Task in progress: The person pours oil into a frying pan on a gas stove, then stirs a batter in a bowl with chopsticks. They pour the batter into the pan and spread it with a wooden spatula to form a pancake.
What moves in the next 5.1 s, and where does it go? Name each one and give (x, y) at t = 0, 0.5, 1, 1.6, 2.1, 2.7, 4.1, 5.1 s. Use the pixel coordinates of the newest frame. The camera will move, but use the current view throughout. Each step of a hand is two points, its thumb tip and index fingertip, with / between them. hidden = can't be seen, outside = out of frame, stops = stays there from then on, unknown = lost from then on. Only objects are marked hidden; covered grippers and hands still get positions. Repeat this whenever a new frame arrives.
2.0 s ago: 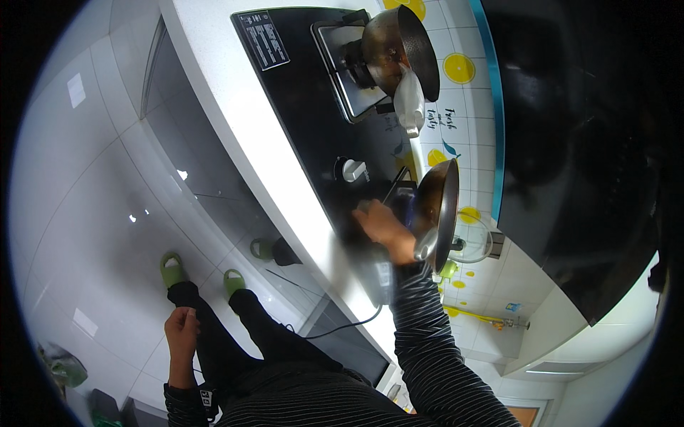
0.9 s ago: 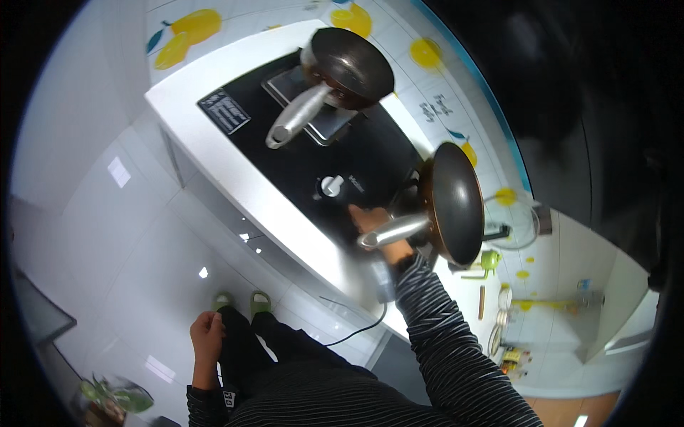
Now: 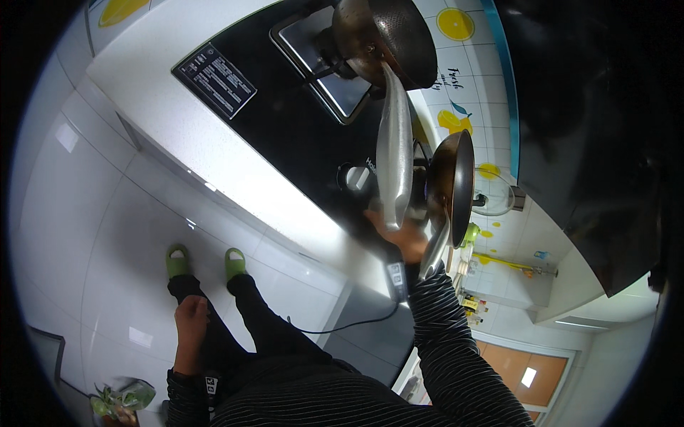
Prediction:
left hand: (202, 299)/(204, 303) (192, 304)/(193, 309) (191, 308)/(193, 312) (188, 311)/(190, 316) (186, 312)/(187, 316) (184, 315)/(188, 319) (270, 333)/(264, 339) (356, 292)/(354, 290)
right hand: (367, 212)/(380, 204) (369, 213)/(382, 205) (370, 210)/(385, 205) (382, 210)/(380, 202) (386, 208)/(384, 204) (382, 205)/(385, 204) (362, 320)/(353, 322) (431, 300)/(426, 301)

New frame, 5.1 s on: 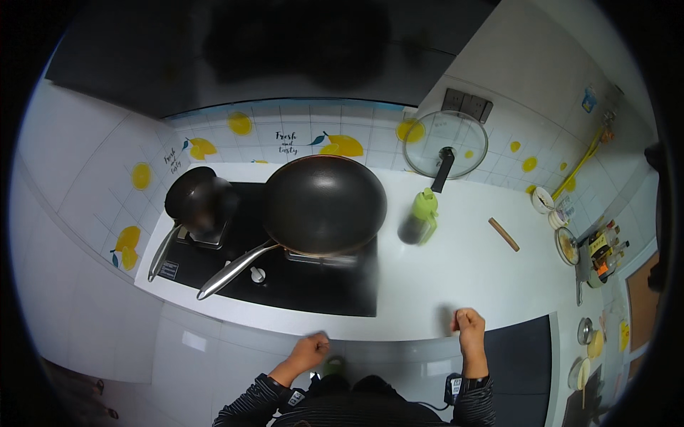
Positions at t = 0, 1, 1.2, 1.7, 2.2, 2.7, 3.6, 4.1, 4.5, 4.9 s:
oil bottle with green lid and handle: (419, 218) (421, 217) (422, 219) (426, 225) (431, 228) (433, 219) (433, 237) (434, 243) (446, 248) (434, 253)
left hand: (326, 347)/(326, 346) (325, 362)/(322, 363) (320, 366)/(317, 367) (315, 363)/(313, 366) (318, 354)/(313, 360) (312, 352)/(308, 359) (305, 364)/(303, 367) (299, 356)/(298, 360) (295, 322)/(291, 328) (295, 331)/(291, 337)
right hand: (459, 312)/(454, 317) (423, 214)/(417, 214) (423, 214)/(416, 217) (425, 219)/(420, 223) (426, 222)/(421, 225) (425, 225)/(420, 228) (439, 240)/(437, 247) (460, 235)/(455, 254) (481, 242)/(472, 264) (483, 233)/(476, 258)

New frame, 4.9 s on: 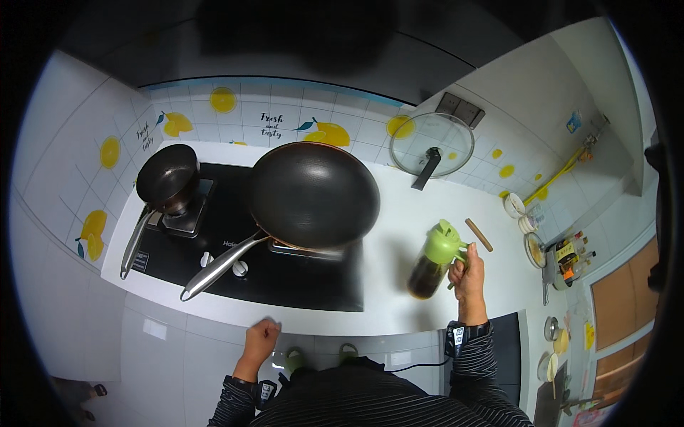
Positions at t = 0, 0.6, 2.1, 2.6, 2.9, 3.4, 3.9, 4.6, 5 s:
oil bottle with green lid and handle: (434, 259) (434, 227) (440, 228) (421, 199) (407, 189) (395, 182) (390, 176) stops
right hand: (474, 241)/(464, 263) (471, 199)/(466, 227) (472, 201)/(468, 227) (441, 156)/(447, 184) (415, 140)/(428, 167) (393, 133)/(409, 157) (380, 132)/(396, 154) (374, 136)/(393, 151) (376, 136)/(389, 147)

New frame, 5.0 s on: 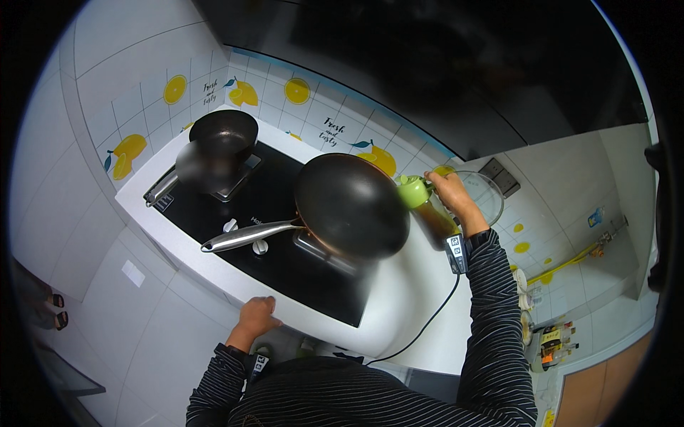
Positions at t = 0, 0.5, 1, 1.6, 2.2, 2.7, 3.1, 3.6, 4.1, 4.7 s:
oil bottle with green lid and handle: (426, 210) (426, 208) (422, 202) (418, 202) (420, 198) (423, 202) (426, 204) (433, 207) (428, 216) (431, 219)
right hand: (428, 173)/(434, 188) (428, 171)/(435, 188) (424, 166)/(430, 182) (425, 162)/(427, 182) (436, 162)/(438, 181) (439, 168)/(440, 186) (441, 168)/(440, 187) (449, 173)/(445, 191) (441, 184)/(437, 198) (443, 186)/(441, 203)

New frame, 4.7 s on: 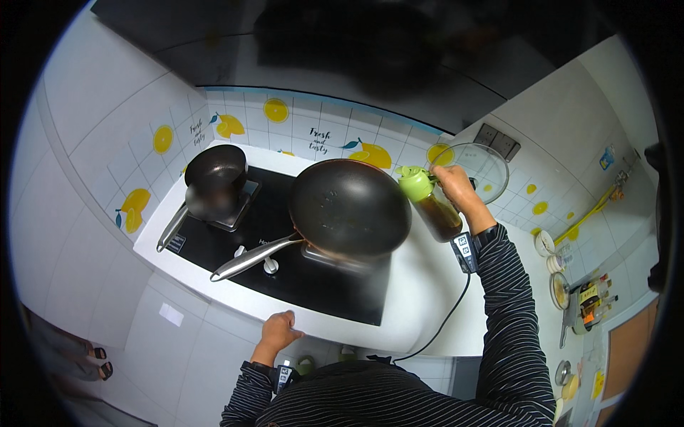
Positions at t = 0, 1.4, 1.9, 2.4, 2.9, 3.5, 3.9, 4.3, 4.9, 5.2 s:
oil bottle with green lid and handle: (429, 203) (426, 210) (438, 203) (430, 184) (426, 175) (429, 178) (457, 202) (466, 227) (447, 235) (444, 233)
left hand: (302, 335)/(288, 328) (303, 335)/(289, 328) (303, 334)/(289, 327) (304, 333)/(291, 325) (183, 305)/(161, 307) (323, 332)/(317, 322) (311, 333)/(300, 332) (310, 336)/(298, 333) (309, 334)/(298, 333) (297, 328)/(293, 330)
right hand: (432, 167)/(436, 184) (429, 175)/(433, 191) (443, 169)/(447, 186) (446, 147)/(445, 167) (453, 154)/(453, 167) (461, 167)/(453, 167) (487, 195)/(483, 209) (488, 227)/(485, 239) (458, 237)/(454, 247) (454, 236)/(449, 243)

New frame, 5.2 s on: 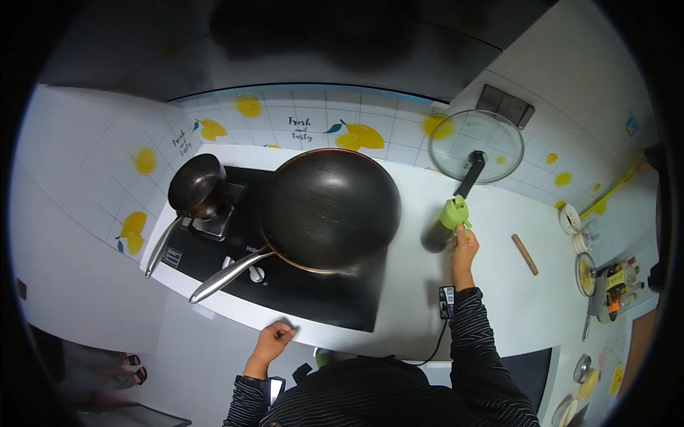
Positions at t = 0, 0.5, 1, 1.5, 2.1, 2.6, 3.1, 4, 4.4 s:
large black frying pan with steel handle: (330, 210) (330, 210) (327, 210) (325, 210) (323, 204) (317, 181) (329, 177) (360, 196) (358, 196)
left hand: (291, 333)/(288, 334) (173, 299)/(197, 296) (222, 286)/(239, 291) (244, 298)/(248, 297) (265, 316)/(259, 314) (264, 344)/(267, 328) (258, 349)/(267, 334) (263, 340)/(270, 341) (262, 332)/(257, 341)
right hand: (460, 224)/(455, 233) (471, 238)/(468, 237) (283, 293)/(279, 292) (246, 277)/(241, 283) (258, 288)/(256, 293) (248, 315)/(252, 316) (243, 321)/(248, 318) (267, 313)/(270, 315) (266, 306)/(269, 312)

